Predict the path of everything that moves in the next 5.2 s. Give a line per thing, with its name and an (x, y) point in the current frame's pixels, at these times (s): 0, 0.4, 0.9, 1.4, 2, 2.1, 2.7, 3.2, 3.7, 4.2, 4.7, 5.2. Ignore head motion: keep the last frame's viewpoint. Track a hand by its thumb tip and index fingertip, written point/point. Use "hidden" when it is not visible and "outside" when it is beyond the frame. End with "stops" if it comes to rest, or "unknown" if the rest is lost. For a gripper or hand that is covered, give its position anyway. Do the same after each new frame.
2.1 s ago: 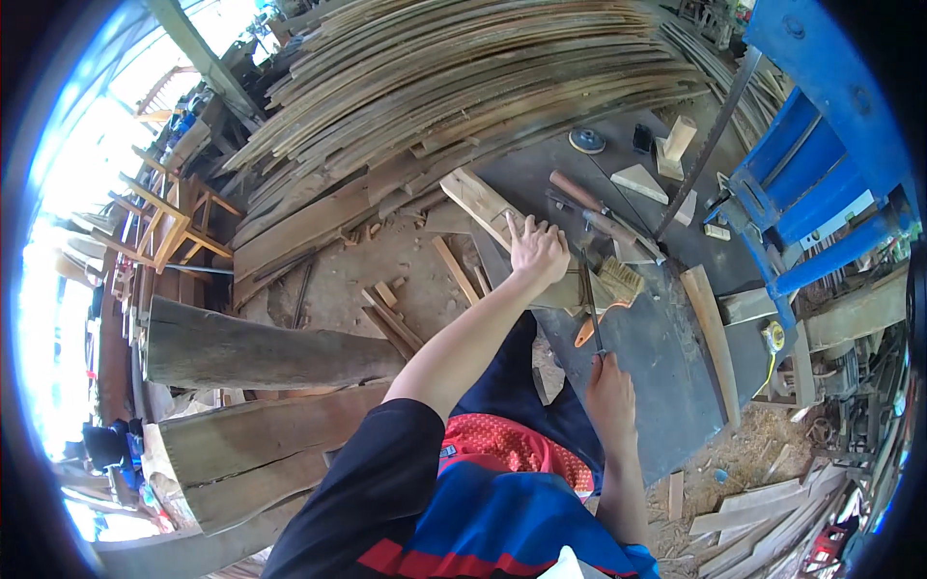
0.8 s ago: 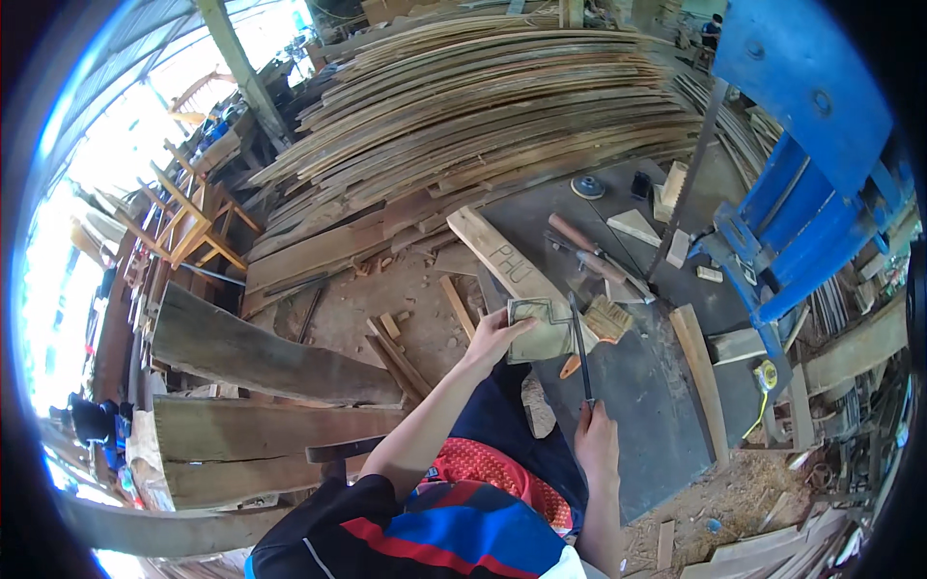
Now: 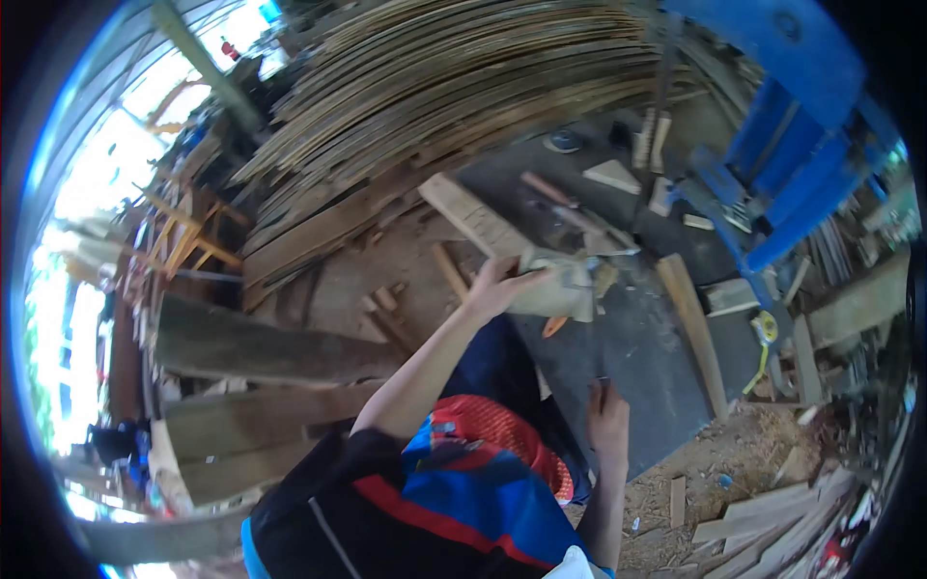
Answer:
narrow hand saw with black handle: (598, 340) (592, 330) (541, 327) (544, 327) (588, 363) (605, 369) (651, 388) (675, 378) (657, 361) (647, 365) (633, 386) (626, 392)
shaped wooden piece with black outline markings: (552, 288) (508, 282) (454, 214) (453, 226) (507, 290) (511, 303) (620, 327) (632, 344) (634, 348) (629, 351) (625, 342) (621, 341)
left hand: (541, 277)/(537, 272) (483, 256)/(487, 258) (430, 190)/(417, 195) (442, 198)/(441, 195) (506, 258)/(497, 242) (514, 271)/(506, 248) (613, 305)/(595, 292) (649, 311)/(647, 286) (648, 319)/(637, 303) (649, 319)/(637, 303) (644, 313)/(631, 299) (641, 315)/(630, 302)
right hand: (594, 383)/(595, 394) (584, 379)/(588, 384) (531, 377)/(547, 383) (531, 372)/(545, 377) (566, 404)/(573, 412) (579, 410)/(585, 419) (616, 417)/(614, 431) (644, 423)/(646, 430) (640, 400)/(646, 407) (622, 405)/(629, 413) (612, 420)/(616, 429) (607, 429)/(612, 437)

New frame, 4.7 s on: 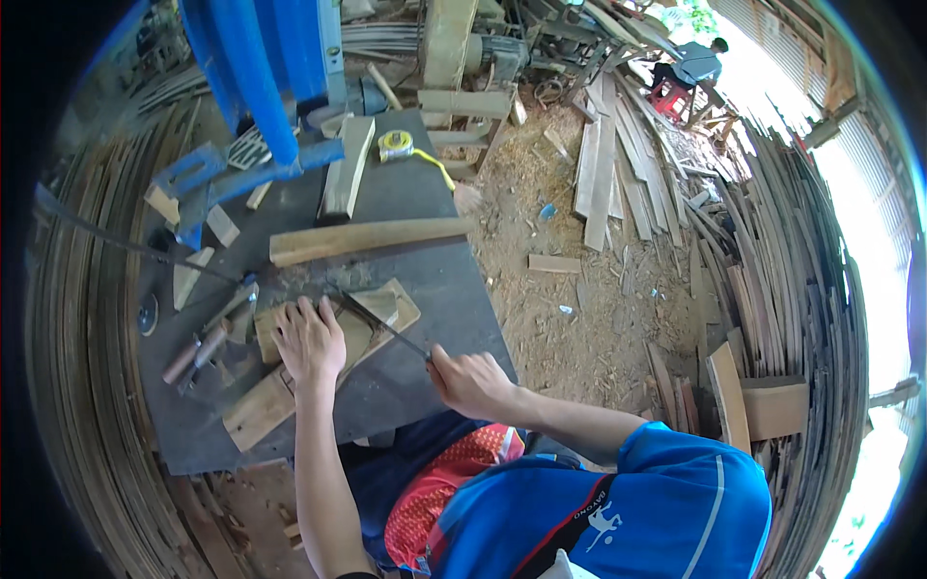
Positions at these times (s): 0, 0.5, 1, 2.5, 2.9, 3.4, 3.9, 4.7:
narrow hand saw with black handle: (397, 334) (403, 343) (377, 319) (391, 326) (393, 325) (388, 314) (376, 307) (365, 360)
shaped wooden piece with black outline markings: (349, 329) (347, 333) (338, 326) (347, 335) (348, 330) (333, 312) (331, 323) (315, 378)
left hand: (322, 300)/(305, 308) (324, 303)/(309, 309) (331, 301)/(303, 293) (367, 359)/(308, 300) (336, 328)/(299, 305) (353, 338)/(289, 299) (347, 331)/(322, 333) (340, 405)/(282, 380)
right hand: (430, 368)/(442, 362) (439, 374)/(452, 367) (411, 351)/(423, 346) (427, 361)/(442, 359) (424, 357)/(442, 357) (422, 348)/(443, 350) (417, 342)/(437, 342) (418, 391)/(435, 384)

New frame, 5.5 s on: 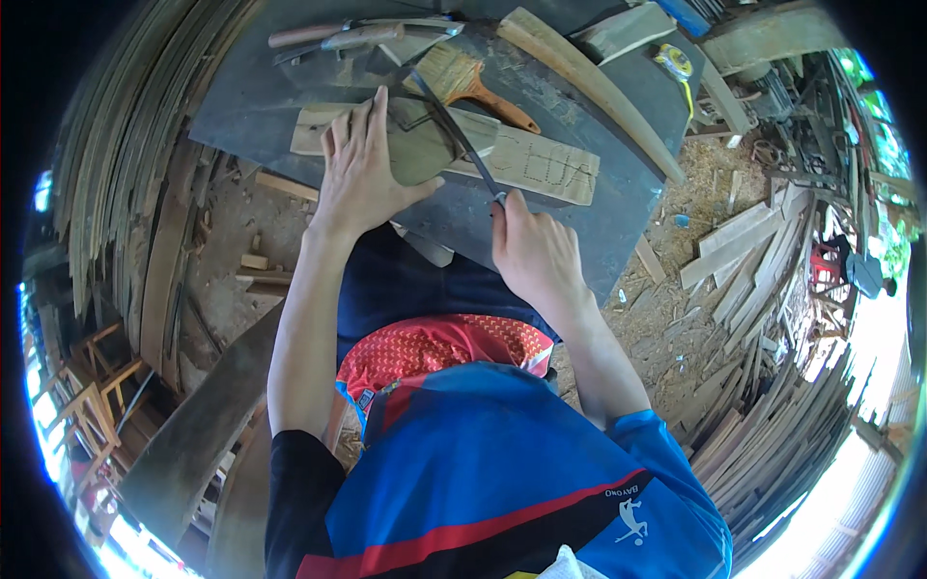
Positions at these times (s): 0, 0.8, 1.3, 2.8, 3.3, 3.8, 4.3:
narrow hand saw with black handle: (472, 153) (480, 160) (480, 148) (484, 161) (491, 161) (505, 156) (573, 113)
shaped wooden piece with black outline markings: (427, 142) (432, 134) (433, 129) (425, 124) (429, 118) (441, 121) (448, 123)
left hand: (430, 176)/(380, 89) (438, 167)/(393, 79) (443, 165)/(400, 80) (440, 161)/(393, 78) (446, 158)/(395, 77) (457, 160)/(402, 79) (455, 162)/(406, 77)
right hand: (497, 210)/(515, 216) (510, 216)/(526, 219) (499, 212)/(516, 216) (509, 227)/(517, 239) (515, 220)/(522, 259) (542, 207)/(540, 239) (591, 177)/(585, 217)

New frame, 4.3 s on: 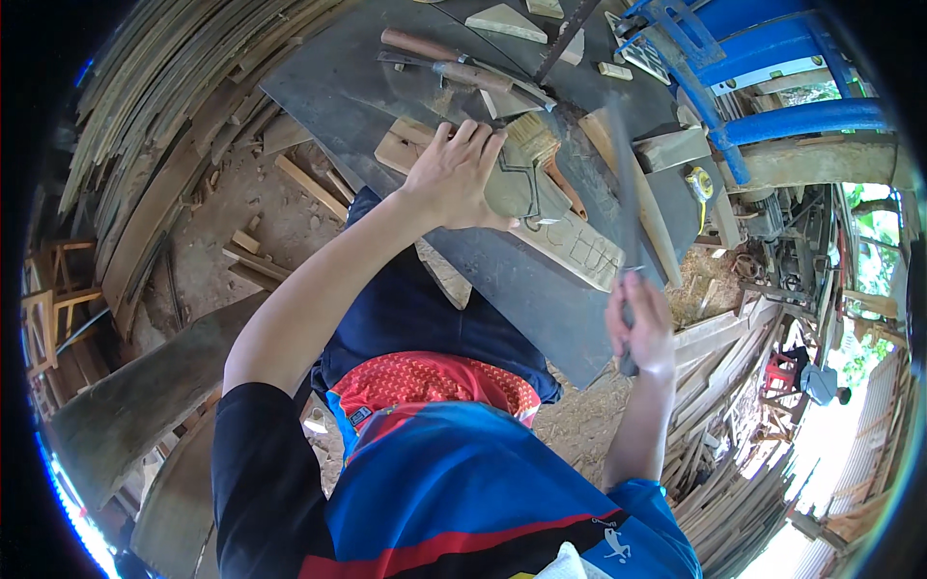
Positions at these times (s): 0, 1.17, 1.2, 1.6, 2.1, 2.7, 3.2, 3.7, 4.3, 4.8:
narrow hand saw with black handle: (630, 217) (562, 153) (566, 152) (567, 164) (560, 243) (550, 216) (554, 216) (591, 192) (590, 218) (582, 193)
shaped wooden piece with black outline markings: (517, 187) (501, 207) (501, 206) (498, 205) (507, 192) (516, 195) (515, 198) (526, 202) (524, 215) (520, 197)
left hand: (511, 222)/(494, 131) (478, 237)/(511, 153) (478, 237)/(510, 153) (475, 235)/(507, 149) (496, 226)/(502, 137) (511, 233)/(512, 144) (508, 235)/(506, 145) (509, 238)/(512, 146) (503, 239)/(530, 154) (494, 216)/(535, 150)
right hand: (630, 272)/(614, 301) (543, 197)/(543, 206) (545, 198)/(544, 206) (556, 215)/(555, 217) (571, 300)/(579, 310) (554, 263)/(557, 282) (552, 268)/(554, 280) (595, 244)/(586, 277) (575, 275)/(573, 285) (553, 247)/(559, 252)

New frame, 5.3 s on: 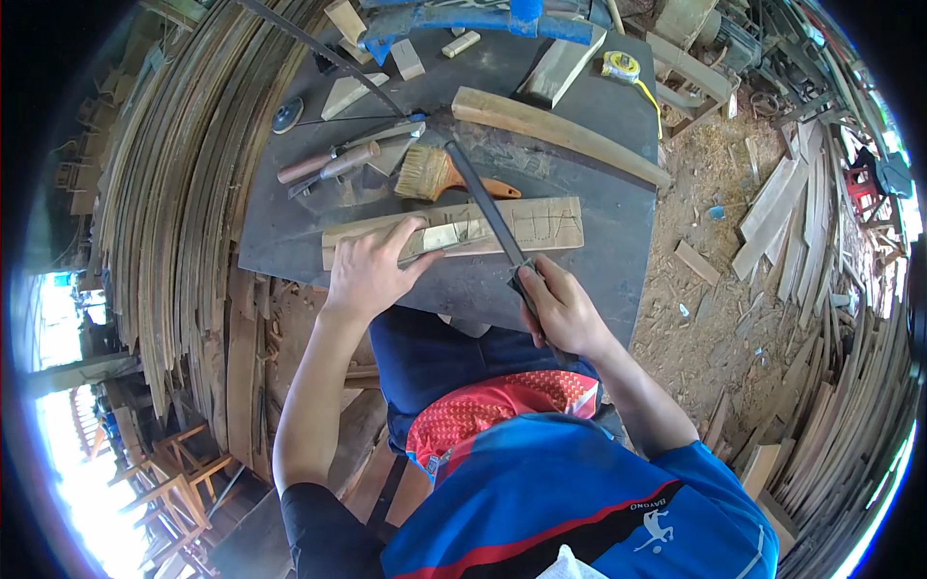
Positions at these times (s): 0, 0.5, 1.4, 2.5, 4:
narrow hand saw with black handle: (497, 221) (492, 249) (463, 232) (461, 210) (445, 206)
shaped wooden piece with black outline markings: (432, 240) (435, 251) (405, 216) (418, 217) (418, 222)
left hand: (436, 257)/(411, 227) (443, 263)/(416, 243) (415, 226)/(377, 194) (422, 232)/(390, 205) (425, 240)/(390, 209)
right hand: (526, 266)/(526, 290) (523, 295)/(524, 310) (508, 284)/(517, 273) (493, 245)/(501, 269) (473, 241)/(481, 250)

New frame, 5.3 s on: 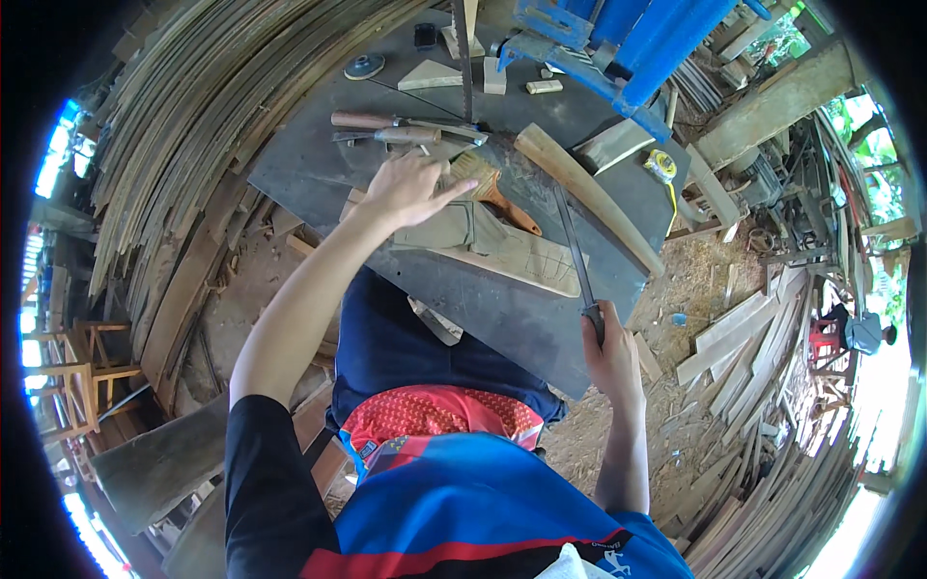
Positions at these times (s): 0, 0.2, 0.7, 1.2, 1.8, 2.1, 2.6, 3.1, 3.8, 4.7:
narrow hand saw with black handle: (578, 262) (546, 252) (484, 223) (486, 223) (482, 225) (482, 226) (496, 250) (497, 246) (478, 217) (489, 232)
shaped wooden piece with black outline markings: (449, 227) (455, 223) (463, 221) (467, 214) (460, 224) (460, 226) (475, 243) (466, 226) (455, 221) (459, 218)
left hand: (470, 186)/(439, 174) (455, 187)/(441, 174) (457, 179)/(440, 174) (453, 170)/(433, 156) (453, 175)/(437, 164) (453, 173)/(437, 159) (468, 186)/(456, 169) (455, 174)/(439, 164) (455, 160)/(428, 179) (450, 158)/(428, 171)
right hand: (586, 319)/(594, 308) (558, 311)/(568, 299) (496, 285)/(506, 275) (490, 282)/(500, 272) (483, 274)/(490, 261) (484, 274)/(489, 264) (504, 296)/(512, 289) (505, 307)/(517, 290) (487, 280)/(497, 266) (503, 286)/(510, 277)

